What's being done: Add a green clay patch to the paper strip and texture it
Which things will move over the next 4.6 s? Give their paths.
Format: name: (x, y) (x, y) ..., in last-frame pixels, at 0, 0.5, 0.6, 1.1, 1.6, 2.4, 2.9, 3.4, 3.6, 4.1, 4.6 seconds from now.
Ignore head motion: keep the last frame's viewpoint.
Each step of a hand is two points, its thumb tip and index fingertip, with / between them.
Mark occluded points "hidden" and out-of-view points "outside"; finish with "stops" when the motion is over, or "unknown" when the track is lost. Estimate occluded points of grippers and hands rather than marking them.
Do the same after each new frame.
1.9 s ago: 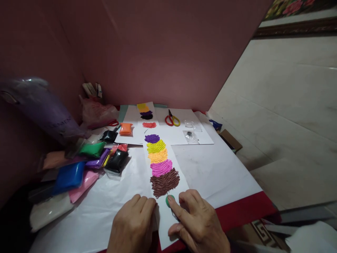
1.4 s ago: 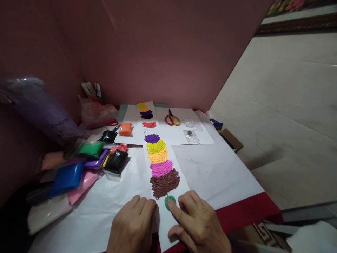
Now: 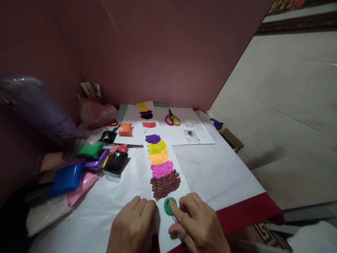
clear plastic fork: hidden hidden hidden (201, 198) (195, 198) (190, 200) (190, 201) (191, 196) (191, 194) (193, 189) (201, 191)
left hand: (146, 211)/(152, 220) (146, 211)/(153, 221) (145, 211)/(153, 221) (178, 242)/(179, 241) (174, 230)/(178, 238) (174, 233)/(176, 238) (175, 233)/(175, 241) (174, 233)/(176, 243) (175, 232)/(177, 243) stops
right hand: (172, 223)/(168, 203) (181, 228)/(172, 210) (205, 247)/(184, 223) (194, 197)/(191, 209) (181, 196)/(179, 200) (178, 198)/(176, 205) (179, 197)/(177, 203) (182, 194)/(179, 198) (183, 192)/(180, 198) (185, 187)/(182, 192) (186, 188)/(186, 193)

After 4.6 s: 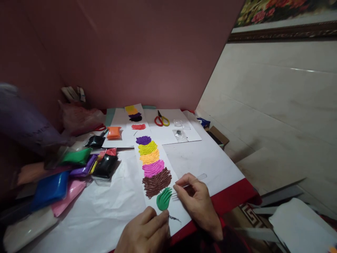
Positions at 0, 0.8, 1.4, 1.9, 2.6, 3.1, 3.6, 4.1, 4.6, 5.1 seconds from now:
clear plastic fork: (190, 184) (181, 187) (181, 185) (182, 180) (193, 181) (184, 197) (183, 198) (193, 187) (180, 186) (178, 186)
right hand: (176, 183)/(177, 188) (171, 188)/(170, 193) (173, 185)/(171, 190) (175, 182)/(173, 188) (180, 180)/(179, 186) (172, 199)/(171, 205) (176, 197)/(173, 205) (180, 186)/(179, 192) (168, 188)/(167, 193) (170, 186)/(167, 192)

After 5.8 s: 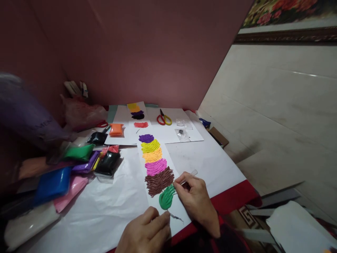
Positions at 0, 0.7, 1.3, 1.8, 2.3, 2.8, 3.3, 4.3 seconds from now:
clear plastic fork: (185, 181) (186, 179) (186, 176) (186, 175) (186, 175) (194, 176) (201, 176) (193, 177)
right hand: (176, 182)/(175, 187) (178, 180)/(176, 186) (179, 178)/(177, 183) (181, 177)/(179, 183) (181, 176)/(178, 182) (183, 175)/(183, 180) (188, 173)/(189, 178) (181, 176)/(183, 182)

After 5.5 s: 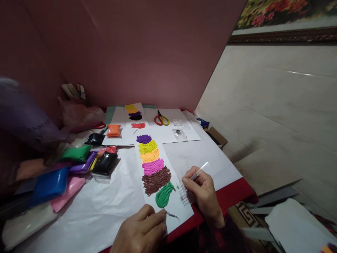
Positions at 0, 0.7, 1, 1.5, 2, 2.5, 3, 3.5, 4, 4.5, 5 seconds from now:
clear plastic fork: (194, 176) (189, 176) (188, 176) (186, 178) (190, 179) (181, 189) (182, 185) (185, 185) (181, 186) (181, 185) (192, 180)
right hand: (182, 177)/(186, 183) (178, 176)/(180, 181) (177, 177)/(178, 183) (177, 178)/(180, 183) (182, 176)/(185, 180) (174, 187)/(178, 190) (173, 189)/(174, 192) (174, 188)/(178, 194) (172, 190)/(173, 197) (175, 184)/(176, 195) (180, 179)/(180, 186)

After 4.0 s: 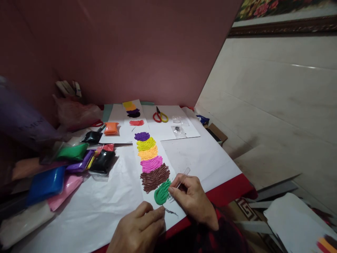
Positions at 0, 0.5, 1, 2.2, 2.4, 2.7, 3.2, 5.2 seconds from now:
clear plastic fork: (180, 183) (180, 182) (190, 177) (183, 176) (183, 175) (184, 174) (182, 181) (163, 234)
right hand: (171, 187)/(172, 194) (174, 181)/(175, 192) (178, 177)/(178, 183) (173, 176)/(174, 182) (174, 175)/(174, 182) (175, 173)/(175, 181) (172, 183)/(173, 188) (167, 233)/(161, 196)

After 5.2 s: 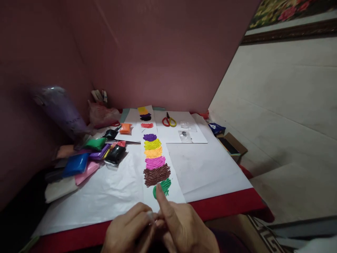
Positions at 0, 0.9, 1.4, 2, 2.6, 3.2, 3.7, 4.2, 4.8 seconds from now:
clear plastic fork: (153, 217) (143, 191) (146, 189) (146, 188) (132, 183) (142, 183) (146, 185) (144, 183) (143, 182)
right hand: (158, 220)/(155, 184) (170, 190)/(164, 189) (170, 190)/(165, 192) (172, 190)/(168, 197) stops

